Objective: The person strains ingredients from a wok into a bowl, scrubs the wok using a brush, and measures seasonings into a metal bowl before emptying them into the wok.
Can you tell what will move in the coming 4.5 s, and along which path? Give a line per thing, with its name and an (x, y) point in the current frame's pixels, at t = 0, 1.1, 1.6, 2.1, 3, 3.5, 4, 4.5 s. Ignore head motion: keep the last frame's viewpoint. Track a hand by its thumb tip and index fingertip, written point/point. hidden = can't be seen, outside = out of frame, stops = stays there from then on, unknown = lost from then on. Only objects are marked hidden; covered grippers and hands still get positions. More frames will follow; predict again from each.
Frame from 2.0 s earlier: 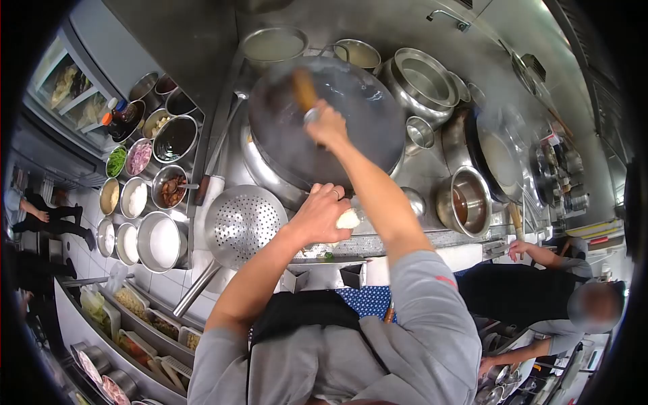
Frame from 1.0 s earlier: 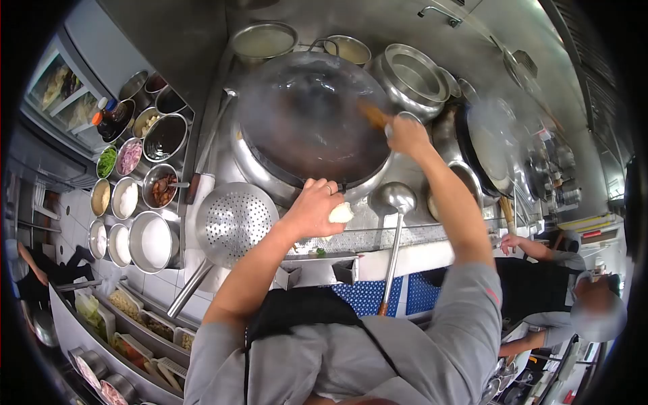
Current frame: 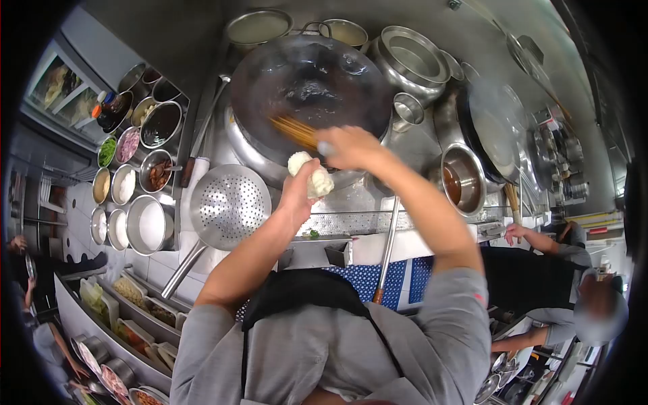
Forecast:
large black wok: (311, 99) (301, 95) (327, 84) (295, 96) (315, 100) stops
bamboo wok brush: (306, 136) (377, 143) (314, 152) (290, 189) (374, 234) (363, 106) (351, 101) (336, 98)
wadded white cloth: (312, 174) (239, 155) (263, 165) (240, 225) (298, 165) (297, 184) (326, 186) (324, 183)
left hand: (314, 158)/(318, 164) (253, 146)/(252, 146) (287, 169)/(268, 145) (254, 224)/(241, 211) (301, 156)/(296, 154) (307, 177)/(303, 173) (332, 193)/(325, 171) (329, 193)/(323, 173)
right hand: (335, 159)/(323, 139) (392, 197)/(394, 162) (318, 229)/(341, 183) (307, 265)/(324, 217) (367, 276)/(385, 250) (379, 124)/(375, 105) (368, 120)/(366, 100) (353, 121)/(352, 101)

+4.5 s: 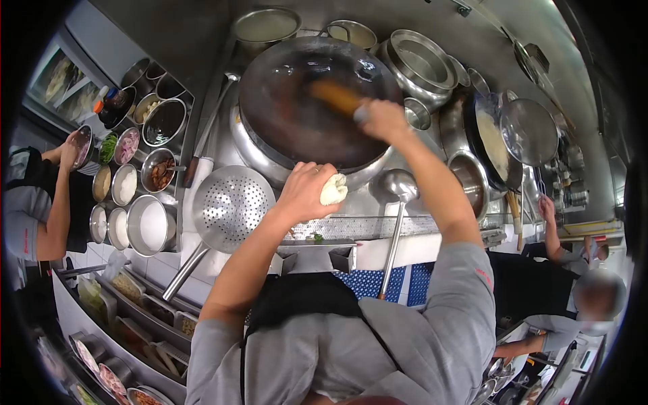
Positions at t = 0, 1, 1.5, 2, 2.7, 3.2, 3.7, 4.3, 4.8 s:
bamboo wok brush: (344, 101) (369, 121) (380, 217) (379, 225) stops
wadded white cloth: (332, 189) (333, 186) (334, 184) (320, 214) (326, 256) (314, 257) stops
left hand: (337, 199)/(332, 179) (342, 200)/(336, 176) (343, 198)/(334, 176) (336, 230)/(325, 205) (321, 272)/(327, 249) (312, 322)/(314, 319) (275, 296)/(275, 291) (334, 325)/(338, 318) (254, 303)/(252, 299)
right hand: (362, 127)/(361, 105) (395, 146)/(389, 120) (373, 254)/(393, 242) (323, 292)/(331, 283) (303, 304)/(308, 298) (328, 348)/(332, 346) (390, 386)/(389, 388) (384, 377)/(388, 377) (346, 329)/(348, 325)

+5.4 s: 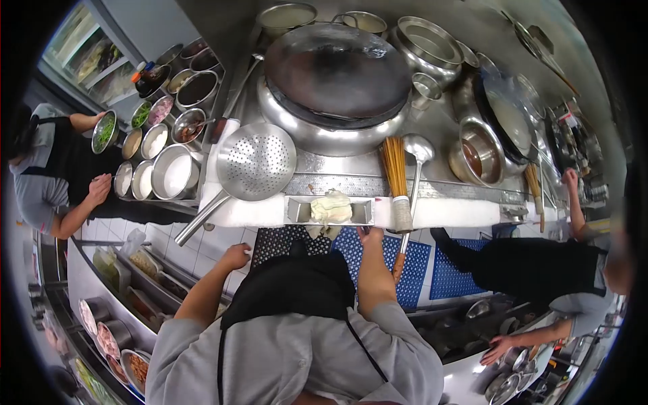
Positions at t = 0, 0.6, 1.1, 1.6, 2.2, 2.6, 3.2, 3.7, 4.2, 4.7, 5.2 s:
steel ladle with wooden handle: (413, 202) (413, 202) (413, 202) (413, 202) (420, 198) (423, 180) (431, 182) (455, 163) (431, 74) outside outside
left hand: (248, 257)/(249, 250) (253, 285)/(249, 280) (317, 178)/(327, 164) (359, 121)/(347, 121) (351, 139)/(337, 141) (358, 120)/(344, 123) (356, 120)/(343, 124) (354, 139)/(342, 141) (354, 133)/(343, 134) (355, 121)/(346, 123) (352, 120)/(344, 123)
right hand: (377, 219)/(372, 216) (382, 211)/(376, 206) (348, 267)/(349, 267) (391, 290)/(383, 288) (406, 249)/(410, 246) (410, 219)/(410, 221) (405, 237)/(407, 237) (429, 218)/(428, 222) (413, 147)/(415, 139) outside outside

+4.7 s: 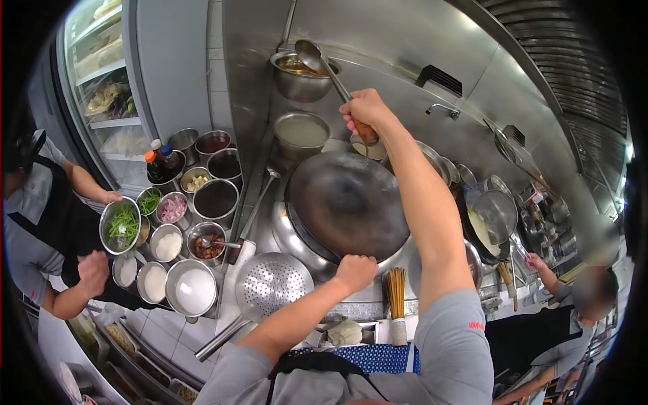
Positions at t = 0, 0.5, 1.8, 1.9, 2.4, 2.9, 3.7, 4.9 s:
steel ladle with wooden handle: (336, 86) (346, 87) (417, 331) (418, 312) (410, 297) stops
steel mixing bowl: outside outside outside outside outside outside (416, 344) (149, 289)
left hand: (375, 268)/(366, 268) (374, 268)/(366, 269) (371, 366)/(368, 349) (370, 358)/(369, 338) (365, 346)/(367, 330) (362, 350)/(363, 342) (365, 369)/(367, 369) (140, 315)/(143, 318)
right hand: (341, 107)/(343, 110) (352, 97)/(344, 99) (404, 354)/(418, 338) (402, 352)/(413, 337) outside outside (439, 360)/(437, 352) (225, 245)/(224, 240)

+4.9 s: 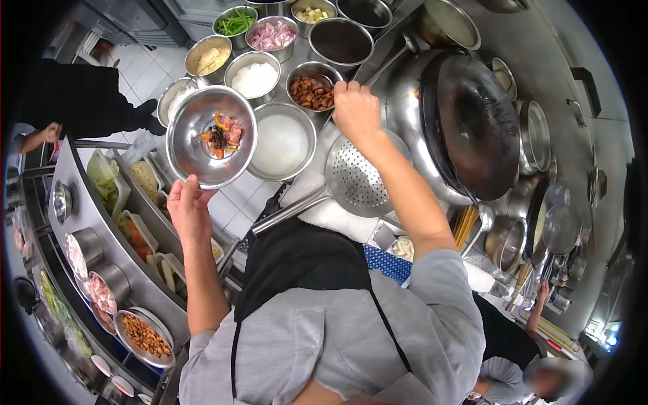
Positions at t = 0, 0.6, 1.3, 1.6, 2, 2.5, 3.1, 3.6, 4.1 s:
steel mixing bowl: (212, 137) (217, 121) (220, 109) (218, 103) (238, 75) (254, 79) (213, 91) (249, 76) (255, 103)
small metal spoon: (330, 86) (321, 104) (318, 103) (317, 105) (324, 78) (333, 69) (306, 99) (300, 73) (327, 113)
left hand: (191, 175)/(194, 179) (193, 157)/(198, 162) (198, 144)/(202, 150) (198, 138)/(201, 151) (222, 104)/(223, 118) (233, 107)/(234, 115) (198, 123)/(198, 135) (228, 104)/(226, 116) (223, 133)/(221, 139)
right hand: (344, 101)/(346, 96) (334, 111)/(334, 106) (328, 110)/(328, 107) (331, 108)/(330, 108) (352, 89)/(349, 88) (358, 87)/(361, 86) (319, 102)/(318, 99) (332, 86)/(337, 82) (337, 105)/(342, 108)

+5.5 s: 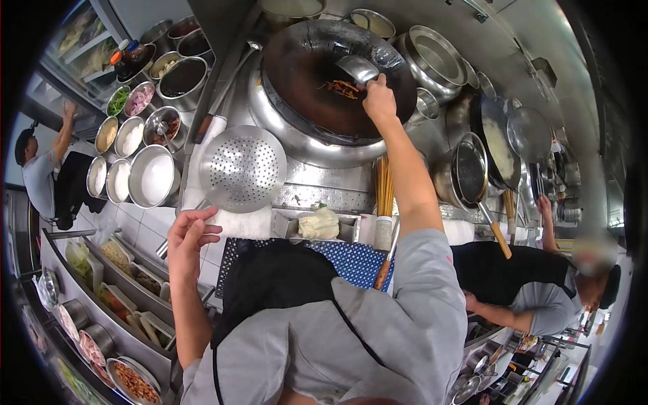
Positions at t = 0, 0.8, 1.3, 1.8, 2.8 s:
steel ladle with wooden handle: (395, 243) (395, 243) (395, 243) (395, 243) (215, 125)
steel mixing bowl: (358, 70) (399, 94) (426, 362) hidden hidden
left hand: (201, 221)/(206, 215) (197, 211)/(203, 217) (293, 259)/(290, 265) (355, 309)/(353, 308) (205, 256)/(205, 256)
right hand: (369, 96)/(373, 90) (400, 121)/(401, 123) (408, 368)/(407, 365) (416, 337)/(412, 332) (241, 202)/(242, 163)

